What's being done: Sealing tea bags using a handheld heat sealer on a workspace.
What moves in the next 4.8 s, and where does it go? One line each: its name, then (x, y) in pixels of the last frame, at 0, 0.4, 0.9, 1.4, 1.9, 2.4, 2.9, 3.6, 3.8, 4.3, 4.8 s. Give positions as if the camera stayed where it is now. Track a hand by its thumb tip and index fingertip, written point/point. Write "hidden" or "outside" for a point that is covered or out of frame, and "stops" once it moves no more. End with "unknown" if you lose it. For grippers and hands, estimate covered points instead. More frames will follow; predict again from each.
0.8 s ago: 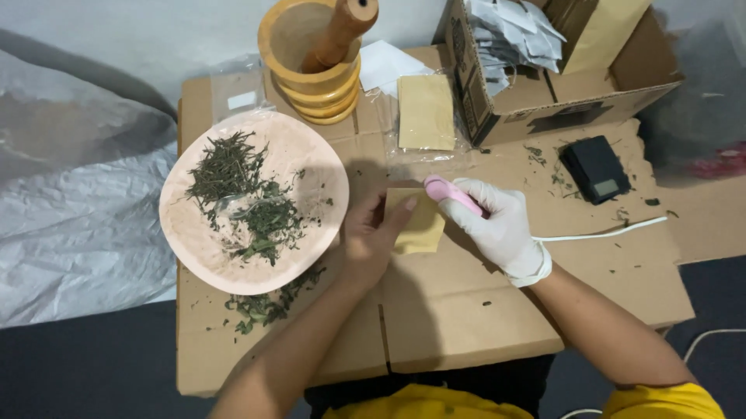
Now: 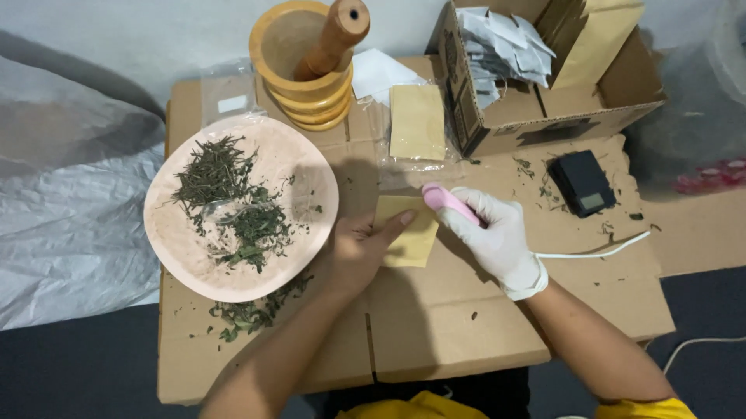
pink handheld heat sealer: (449, 204) (448, 209) (435, 217) (428, 220) stops
tan paper pouch: (406, 230) (406, 236) (407, 241) (409, 251) stops
left hand: (413, 210)/(415, 228) (408, 228)/(405, 235) (412, 234)/(410, 233) (420, 243)/(409, 247) (421, 245)/(406, 255) (424, 247)/(408, 262) (417, 245)/(400, 262) (415, 245)/(396, 262) (420, 243)/(403, 259) (426, 238)/(408, 258) (426, 243)/(405, 264)
right hand: (429, 209)/(435, 202) (427, 223)/(437, 201) (420, 227)/(431, 214) (420, 228)/(429, 217) (412, 223)/(421, 208) (410, 223)/(419, 208) (410, 223)/(419, 213) (408, 222)/(419, 208) (408, 222)/(419, 207) (409, 221)/(418, 207) (412, 229)/(420, 211)

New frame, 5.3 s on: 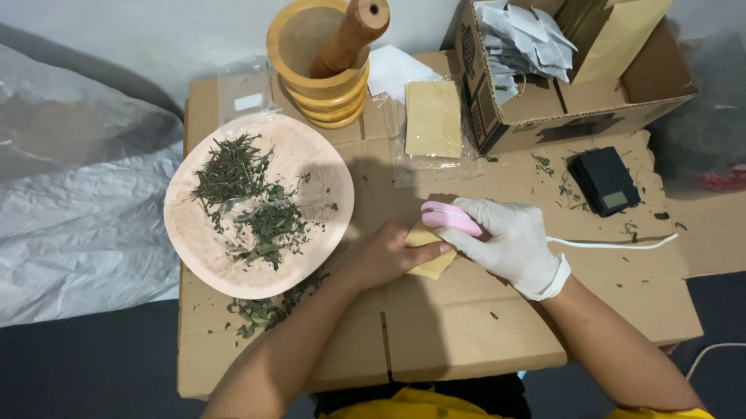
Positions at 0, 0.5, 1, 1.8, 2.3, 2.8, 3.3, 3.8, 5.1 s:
pink handheld heat sealer: (452, 218) (452, 218) (454, 218) (457, 217) (456, 219) (457, 221) (468, 213) (486, 190) (461, 219)
left hand: (451, 245)/(433, 263) (448, 250)/(434, 266) (446, 251)/(430, 268) (444, 250)/(436, 259) (448, 251)/(437, 267) (443, 251)/(426, 267) (449, 249)/(435, 266) (460, 239)/(449, 252) (421, 217)/(419, 213)
right hand: (433, 228)/(441, 213) (438, 230)/(446, 210) (434, 228)/(442, 208) (434, 226)/(446, 210) (431, 227)/(441, 211) (431, 229)/(444, 215) (445, 219)/(454, 217) (467, 207)/(473, 176) (445, 228)/(447, 207)

